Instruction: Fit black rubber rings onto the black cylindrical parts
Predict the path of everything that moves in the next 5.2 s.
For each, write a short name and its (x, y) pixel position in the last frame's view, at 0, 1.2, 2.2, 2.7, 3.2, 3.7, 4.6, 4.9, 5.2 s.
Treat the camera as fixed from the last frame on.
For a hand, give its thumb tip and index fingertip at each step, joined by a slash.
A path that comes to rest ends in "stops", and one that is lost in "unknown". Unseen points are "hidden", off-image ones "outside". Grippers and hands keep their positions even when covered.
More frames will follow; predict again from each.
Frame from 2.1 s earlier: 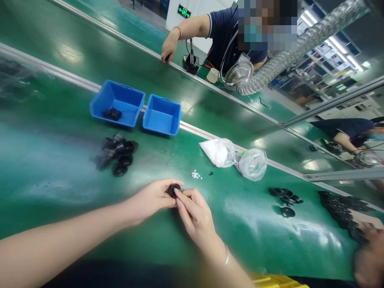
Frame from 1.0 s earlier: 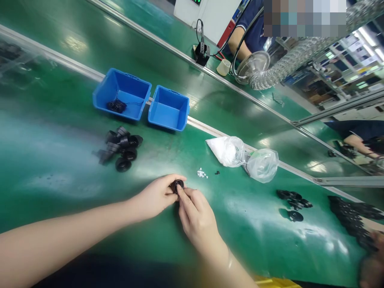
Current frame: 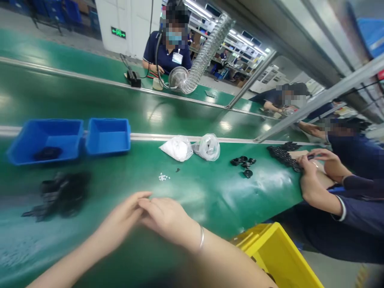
black cylindrical part: hidden hidden hidden (139, 187) (137, 194) (151, 202) (151, 205) stops
right hand: (139, 222)/(139, 203) (247, 155)/(256, 150) (169, 178)/(169, 181) (172, 177)/(173, 181) (172, 179)/(173, 183) (155, 195)/(155, 199) (149, 210)/(140, 205) (156, 199)/(149, 200) (180, 173)/(178, 175)

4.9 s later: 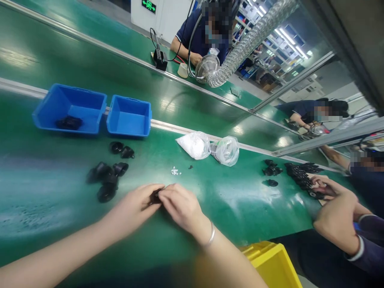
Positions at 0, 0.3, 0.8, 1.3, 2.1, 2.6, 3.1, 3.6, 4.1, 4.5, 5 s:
black cylindrical part: (156, 196) (156, 195) (158, 193) (162, 191) (166, 191) (163, 193) (208, 191) (278, 188) stops
black cylindrical part: (121, 169) (121, 169) (121, 169) (121, 169) (121, 169) (121, 169) (121, 169) (130, 172) (141, 176) (151, 179) (151, 182)
right hand: (169, 194)/(162, 193) (194, 172)/(191, 173) (192, 170)/(190, 171) (167, 190)/(165, 191) (160, 205)/(151, 194) (171, 196)/(165, 182) (159, 210)/(157, 193) (247, 178)/(253, 174) (182, 171)/(181, 174) (183, 174)/(183, 177) (184, 176)/(185, 180)

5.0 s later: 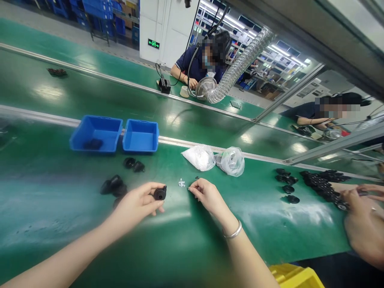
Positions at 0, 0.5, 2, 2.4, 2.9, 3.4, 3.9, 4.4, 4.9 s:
black cylindrical part: (160, 194) (156, 198) (161, 205) (161, 205) (163, 206) (163, 206) (162, 205) (162, 204) (160, 203)
left hand: (166, 201)/(165, 188) (163, 201)/(151, 202) (164, 213)/(170, 200) (160, 214)/(170, 198) (168, 211)/(172, 196) (168, 213)/(170, 196) (167, 213)/(171, 198) (165, 212)/(169, 197) (162, 212)/(167, 194)
right hand: (191, 188)/(192, 192) (190, 188)/(191, 192) (166, 206)/(162, 206) (164, 211)/(158, 207) (191, 188)/(189, 189) (201, 180)/(200, 182) (165, 204)/(163, 206) (167, 211)/(158, 205) (166, 214)/(155, 202)

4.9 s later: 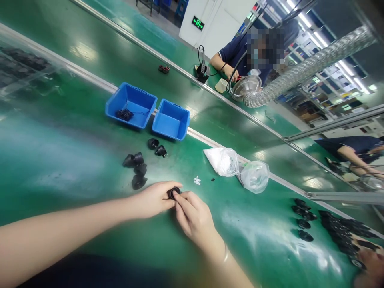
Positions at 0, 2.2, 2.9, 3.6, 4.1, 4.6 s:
black cylindrical part: (160, 150) hidden (176, 185) (176, 196) stops
left hand: (177, 203)/(183, 187) (175, 174)/(175, 164) (184, 184)/(192, 188) (185, 210)/(189, 196) (172, 204)/(187, 192) (175, 205)/(188, 193)
right hand: (180, 207)/(174, 192) (210, 186)/(206, 189) (205, 186)/(203, 190) (194, 201)/(192, 202) (180, 207)/(178, 201) (180, 207)/(175, 202)

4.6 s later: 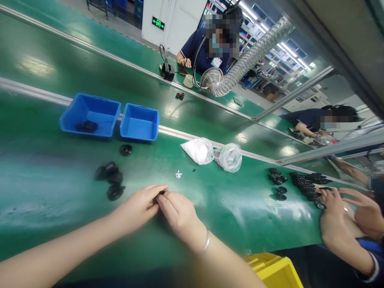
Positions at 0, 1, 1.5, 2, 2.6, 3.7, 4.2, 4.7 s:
black cylindrical part: (161, 194) (163, 199) (161, 197) (159, 196) (156, 192) (163, 201) (225, 182) hidden
left hand: (158, 204)/(170, 189) (169, 208)/(171, 195) (169, 208)/(171, 197) (166, 207)/(170, 193) (163, 202)/(167, 188) (163, 199)/(169, 191) unknown
right hand: (162, 204)/(157, 201) (198, 173)/(195, 175) (168, 195)/(167, 197) (166, 203)/(159, 197) (165, 206)/(156, 192) (166, 208)/(160, 192) (222, 182)/(224, 181) (226, 171)/(224, 168)

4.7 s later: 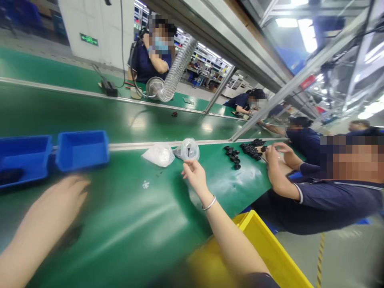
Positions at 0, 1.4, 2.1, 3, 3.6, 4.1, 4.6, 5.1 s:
black cylindrical part: hidden (116, 216) (120, 215) (116, 216) (118, 218) (120, 211) (123, 216) (125, 215)
left hand: (87, 192)/(89, 184) (122, 203)/(127, 206) (128, 218)/(129, 208) (127, 213)/(131, 207) (123, 204)/(131, 203) (127, 213)/(131, 202) (125, 223)/(134, 208) (121, 223)/(133, 203)
right hand: (184, 164)/(184, 162) (150, 184)/(151, 186) (151, 184)/(152, 187) (151, 185)/(152, 188) (150, 185)/(151, 189) (151, 183)/(152, 188) (130, 216)/(124, 217) (128, 219)/(122, 220)

